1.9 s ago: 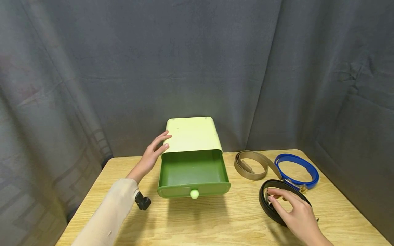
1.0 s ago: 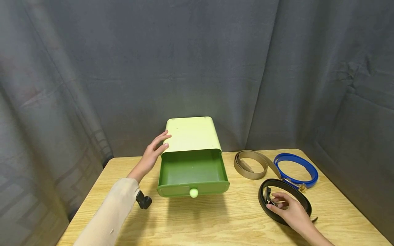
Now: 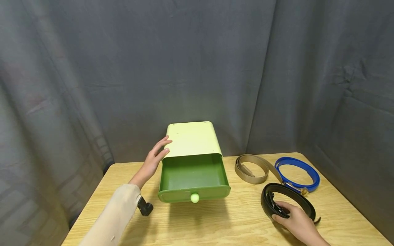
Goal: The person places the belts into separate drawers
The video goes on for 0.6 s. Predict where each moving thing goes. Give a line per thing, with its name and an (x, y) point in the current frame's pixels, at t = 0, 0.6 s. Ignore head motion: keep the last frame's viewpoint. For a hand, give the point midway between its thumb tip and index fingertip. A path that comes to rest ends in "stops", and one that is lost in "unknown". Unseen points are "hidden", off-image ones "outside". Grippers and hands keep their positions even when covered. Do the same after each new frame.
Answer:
black belt: (287, 204) (279, 200)
right hand: (276, 212) (283, 203)

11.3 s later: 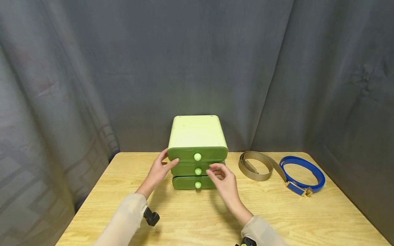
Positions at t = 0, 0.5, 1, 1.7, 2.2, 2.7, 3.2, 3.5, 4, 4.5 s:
green drawer with round knob: (198, 169) (198, 169) (198, 169) (198, 170) (198, 174) (198, 179) (199, 183) (199, 186) (199, 193) (199, 196)
right hand: (210, 170) (203, 175) (200, 173) (199, 173) (200, 177) (200, 183) (200, 189) (202, 194) (203, 204) (203, 206)

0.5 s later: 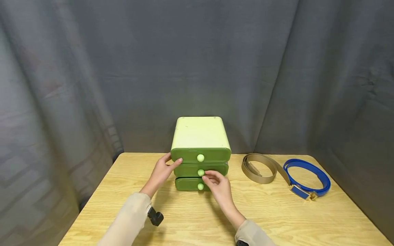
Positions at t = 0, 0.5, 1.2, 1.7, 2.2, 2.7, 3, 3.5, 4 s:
green drawer with round knob: (201, 170) (200, 170) (200, 171) (200, 175) (200, 180) (201, 185) (201, 187) (201, 195) (201, 197)
right hand: (205, 176) (202, 175) (202, 174) (202, 178) (202, 184) (202, 191) (205, 195) (205, 205) (205, 207)

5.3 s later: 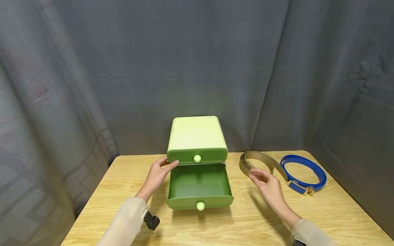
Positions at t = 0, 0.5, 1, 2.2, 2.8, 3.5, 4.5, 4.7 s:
tan woven belt: (257, 165) (257, 165) (257, 165) (256, 164) (258, 169) (246, 187) (212, 179) (209, 179)
right hand: (253, 175) (255, 161) (247, 161) (257, 163) (266, 170) (253, 191) (208, 194) (205, 194)

